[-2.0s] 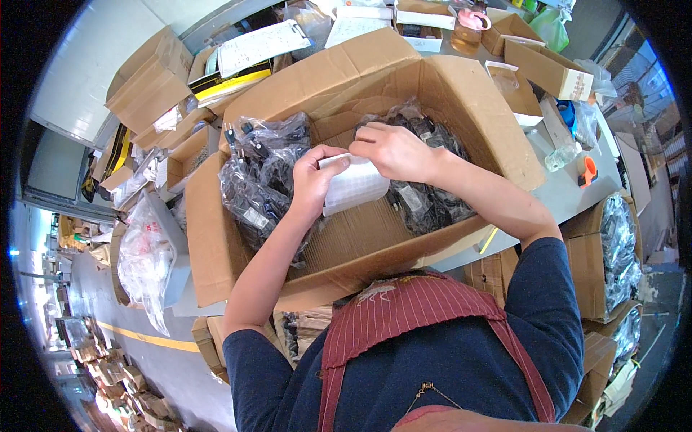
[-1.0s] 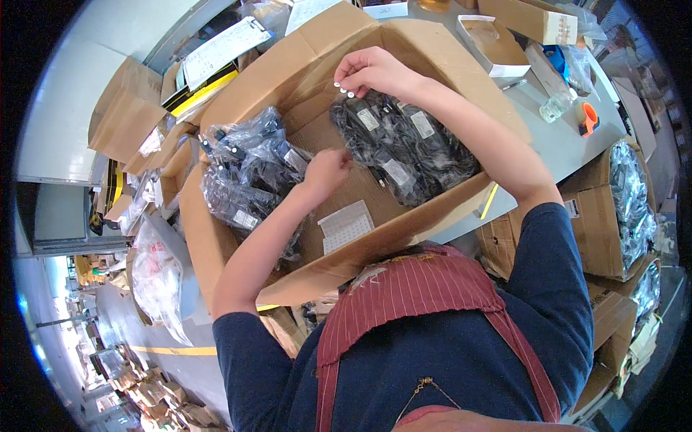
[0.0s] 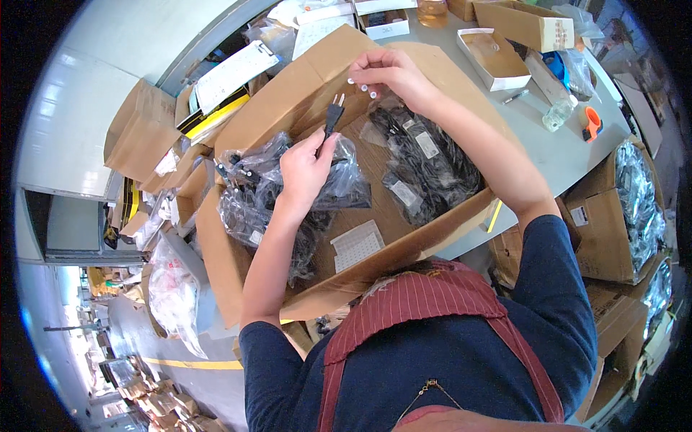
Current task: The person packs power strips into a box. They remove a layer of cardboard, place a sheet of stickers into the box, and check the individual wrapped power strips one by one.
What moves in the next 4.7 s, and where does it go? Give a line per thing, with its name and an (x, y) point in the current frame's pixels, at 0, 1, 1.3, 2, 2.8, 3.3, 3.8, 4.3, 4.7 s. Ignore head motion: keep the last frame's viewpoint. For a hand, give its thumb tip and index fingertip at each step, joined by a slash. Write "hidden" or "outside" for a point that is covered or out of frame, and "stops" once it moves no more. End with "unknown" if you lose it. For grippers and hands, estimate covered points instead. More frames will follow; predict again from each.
bagged black power strip: (341, 173) (336, 190) (339, 191) (319, 168) (286, 156) stops
bagged black power strip: (409, 197) (409, 197) (409, 197) (409, 197) (396, 195) (411, 197) (377, 204) (361, 218) (343, 224)
left hand: (336, 139)/(330, 134) (338, 149)/(332, 139) (340, 150)/(332, 138) (276, 144)/(277, 150) (383, 187)/(384, 174) (412, 159)/(408, 168) (372, 186)/(380, 181) (334, 152)/(360, 157) (297, 150)/(325, 187)
right hand: (354, 78)/(354, 80) (347, 119)/(348, 115) (347, 121)/(349, 116) (366, 77)/(372, 76) (366, 81)/(370, 71) (359, 80)/(362, 65) (358, 77)/(358, 67) (355, 75)/(347, 65) (337, 130)/(324, 109)

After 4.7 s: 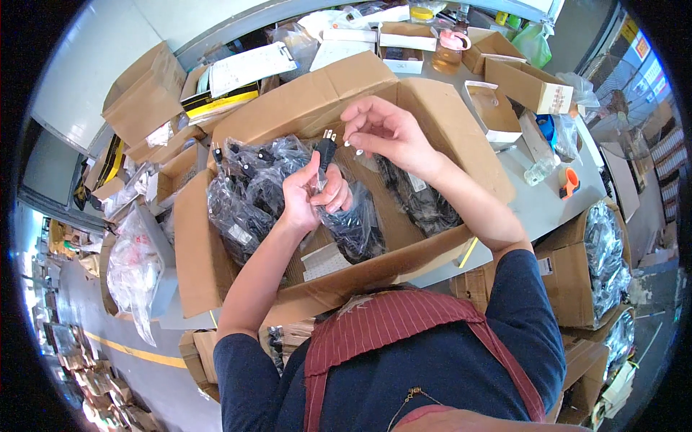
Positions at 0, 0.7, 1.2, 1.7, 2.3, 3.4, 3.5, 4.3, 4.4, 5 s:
bagged black power strip: (353, 221) (360, 220) (354, 221) (353, 227) (261, 166) (240, 178) stops
bagged black power strip: (416, 194) (416, 194) (416, 194) (416, 194) (416, 194) (420, 188) (418, 187) (385, 134) (385, 144) (365, 192)
left hand: (310, 150)/(327, 191) (314, 150)/(329, 187) (307, 149)/(326, 180) (316, 151)/(325, 194) (185, 141)/(202, 132) (381, 191)/(388, 181) (383, 184)/(388, 176) (313, 137)/(320, 121) (310, 158)/(319, 135) (350, 189)/(358, 170)
right hand: (354, 140)/(347, 119) (348, 143)/(345, 129) (351, 157)/(337, 136) (344, 146)/(339, 129) (366, 114)/(367, 101) (370, 104)/(375, 81) (373, 104)/(377, 83) (400, 70)/(405, 59) (396, 70)/(399, 63) (350, 140)/(348, 123)

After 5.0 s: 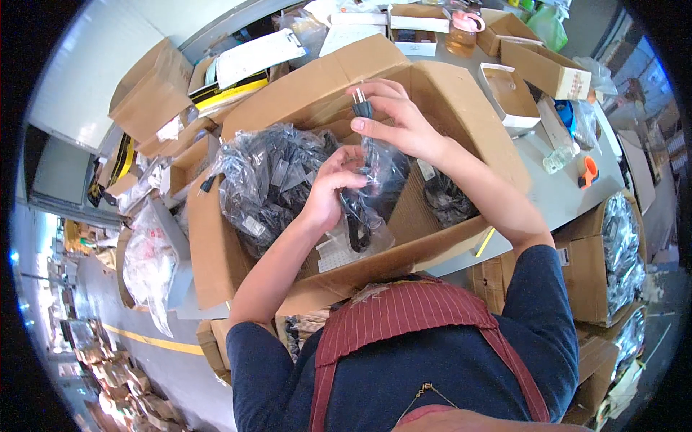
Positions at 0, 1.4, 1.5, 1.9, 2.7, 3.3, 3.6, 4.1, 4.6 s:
white sticker sheet: (338, 253) (338, 253) (338, 253) (338, 253) (338, 253) (338, 253) (338, 253) (339, 256) (363, 224)
bagged black power strip: (370, 189) (303, 199) (307, 196) (303, 197) (307, 213) (311, 211) (305, 189) (273, 175) (301, 178)
left hand: (360, 179)/(369, 158) (345, 157)/(344, 138) (346, 158)/(346, 139) (346, 158)/(347, 139) (345, 159)/(343, 145) (349, 159)/(347, 141) (323, 140)/(316, 126) (255, 140)/(234, 120) (279, 150)/(248, 121)
right hand: (359, 128)/(357, 109) (376, 122)/(372, 96) (374, 124)/(368, 99) (370, 130)/(359, 110) (371, 135)/(355, 127) (367, 128)/(360, 121) (375, 112)/(371, 111) (376, 247)/(366, 242) (379, 191)/(388, 186)

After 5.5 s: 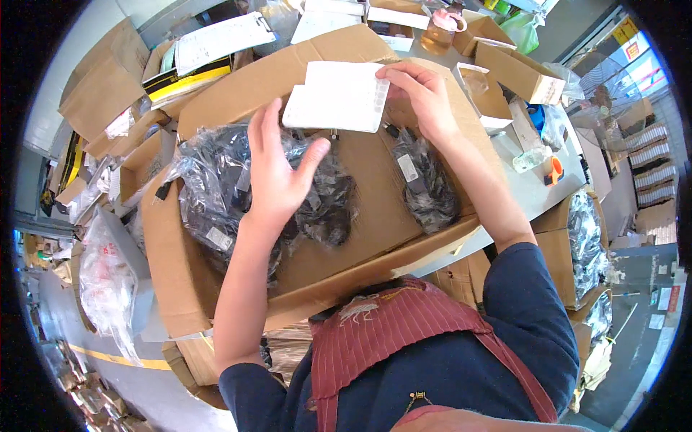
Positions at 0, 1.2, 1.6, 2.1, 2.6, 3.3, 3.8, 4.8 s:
white sticker sheet: (337, 97) (339, 196) (339, 204) (336, 209) (305, 236) (326, 266) stops
bagged black power strip: (424, 184) (424, 184) (424, 184) (424, 184) (424, 184) (409, 188) (385, 180) (353, 197)
left hand: (320, 143)/(278, 101) (327, 157)/(325, 153) (323, 156)/(323, 154) (316, 157)/(317, 157) (308, 205)/(300, 202) (392, 151)/(391, 148) (368, 141)/(356, 152) (335, 132)/(343, 142)
right hand: (392, 72)/(381, 75) (346, 153)/(341, 145) (352, 163)/(340, 150) (357, 170)/(349, 161) (381, 115)/(362, 105) (370, 74)/(363, 66) (386, 70)/(380, 59) (366, 114)/(364, 112)

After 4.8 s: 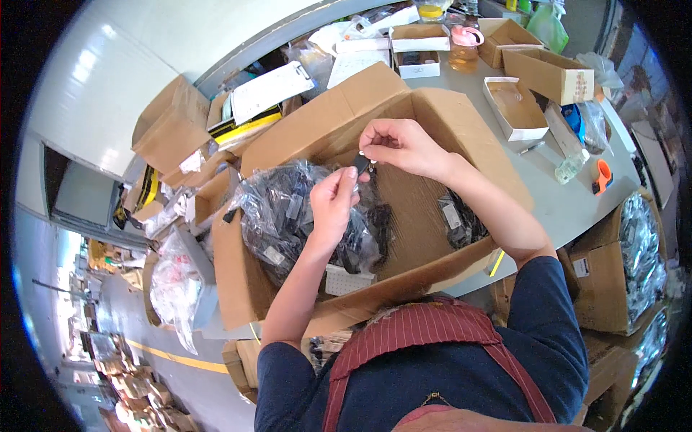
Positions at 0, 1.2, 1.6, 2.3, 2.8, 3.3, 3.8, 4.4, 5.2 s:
bagged black power strip: (355, 221) (350, 235) (349, 222) (354, 227) (354, 227) hidden hidden hidden hidden
bagged black power strip: (462, 219) (462, 219) (462, 219) (445, 213) (401, 215) (340, 229) (352, 238) (350, 239) (357, 241)
left hand: (350, 169)/(362, 176) (363, 175)/(359, 185) (334, 164)/(339, 174) (340, 184)/(338, 181) (350, 167)/(354, 166) (344, 159)/(358, 150) (374, 170)/(376, 173) stops
right hand: (369, 152)/(369, 150) (375, 160)/(387, 152) (423, 151)/(425, 151) (416, 174)/(416, 171) (377, 185)/(387, 183) (365, 185)/(377, 190) (374, 153)/(371, 142) (373, 157)/(369, 149) (380, 139)/(380, 132)

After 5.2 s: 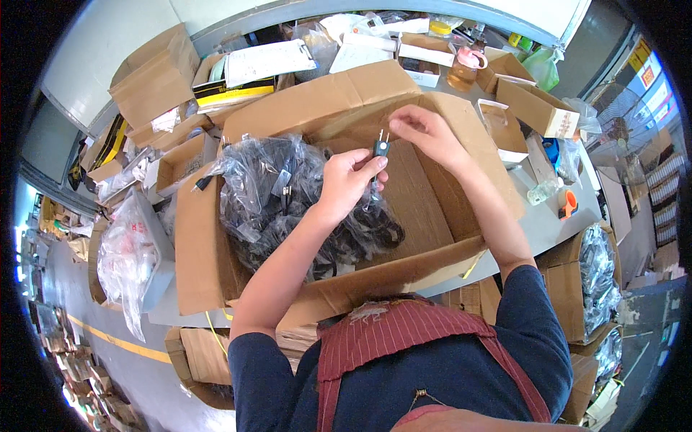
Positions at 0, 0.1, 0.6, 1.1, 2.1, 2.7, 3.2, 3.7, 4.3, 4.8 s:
bagged black power strip: (370, 225) (368, 226) (371, 218) (362, 235) (359, 233) (363, 232) stops
small white box holding a phone: (419, 71) (419, 71) (419, 71) (419, 71) (414, 77) (418, 78) (416, 86) stops
left hand: (383, 161)/(384, 167) (383, 162)/(384, 168) (353, 157)/(348, 164) (330, 184)/(322, 187) (336, 187)/(329, 181) stops
right hand: (394, 129)/(392, 124) (386, 143)/(378, 139) (410, 118)/(404, 121) (435, 88)/(431, 79) (395, 76)/(403, 72) (404, 89)/(409, 88) (415, 90)/(412, 84) stops

